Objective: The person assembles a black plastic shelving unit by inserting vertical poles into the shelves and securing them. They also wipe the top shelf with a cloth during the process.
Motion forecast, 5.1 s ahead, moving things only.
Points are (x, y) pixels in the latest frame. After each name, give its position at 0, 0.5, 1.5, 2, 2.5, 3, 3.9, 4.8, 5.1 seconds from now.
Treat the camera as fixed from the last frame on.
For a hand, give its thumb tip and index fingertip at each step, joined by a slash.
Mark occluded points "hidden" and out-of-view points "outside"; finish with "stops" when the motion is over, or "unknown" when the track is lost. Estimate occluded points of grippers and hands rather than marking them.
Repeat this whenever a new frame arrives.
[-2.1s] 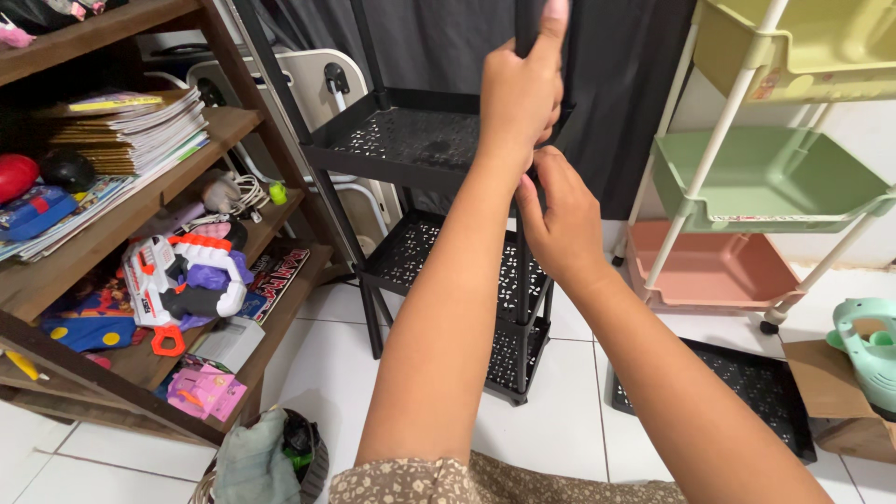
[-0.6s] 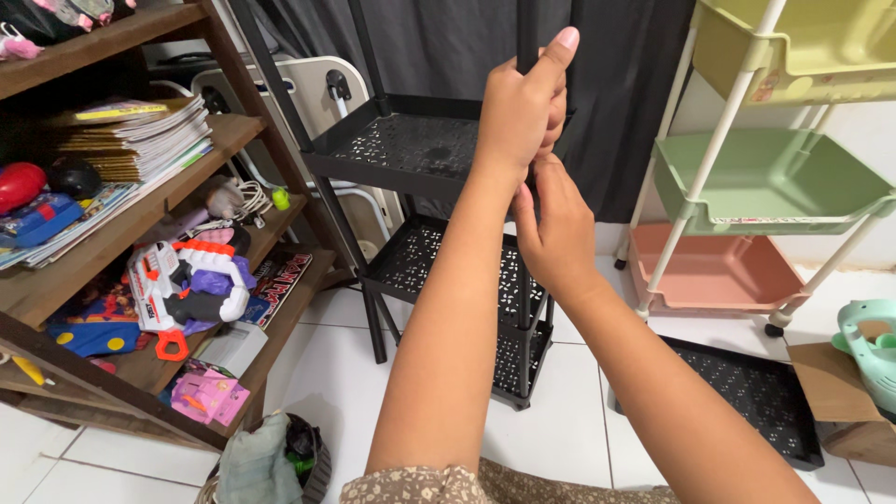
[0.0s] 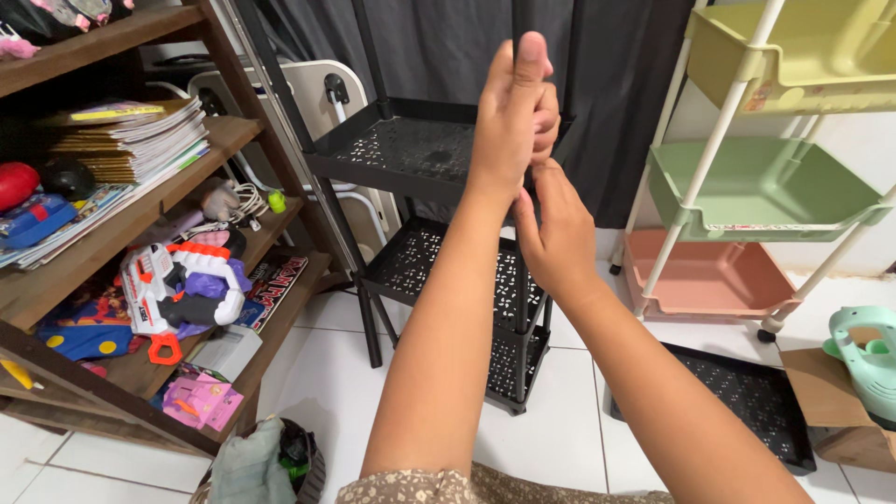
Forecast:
left hand: (532, 38)/(542, 81) (542, 40)/(548, 84) (535, 31)/(532, 98) (530, 30)/(532, 98) (551, 26)/(545, 97) (544, 31)/(534, 99) (492, 128)/(491, 158) (492, 130)/(488, 167) (489, 129)/(486, 166)
right hand: (517, 189)/(527, 162) (515, 198)/(530, 163) (510, 193)/(529, 146) (510, 198)/(536, 146) (501, 200)/(533, 156) (511, 199)/(538, 148) (507, 20)/(519, 74) (512, 49)/(549, 87) (512, 51)/(544, 87)

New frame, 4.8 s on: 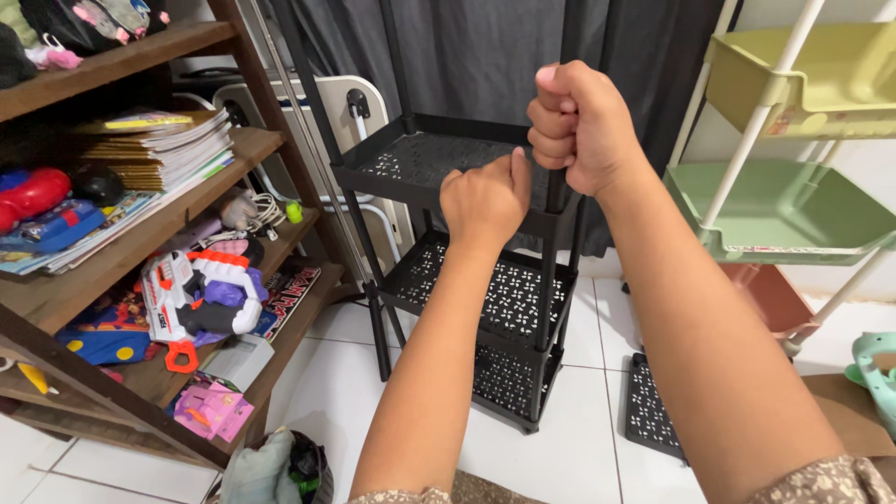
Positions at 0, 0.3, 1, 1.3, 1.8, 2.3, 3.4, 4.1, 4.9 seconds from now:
right hand: (550, 74)/(584, 110) (550, 76)/(579, 110) (548, 80)/(573, 117) (547, 82)/(572, 118) (546, 81)/(568, 115) (545, 83)/(567, 116) (541, 77)/(547, 108) (553, 47)/(550, 88) (548, 66)/(571, 102)

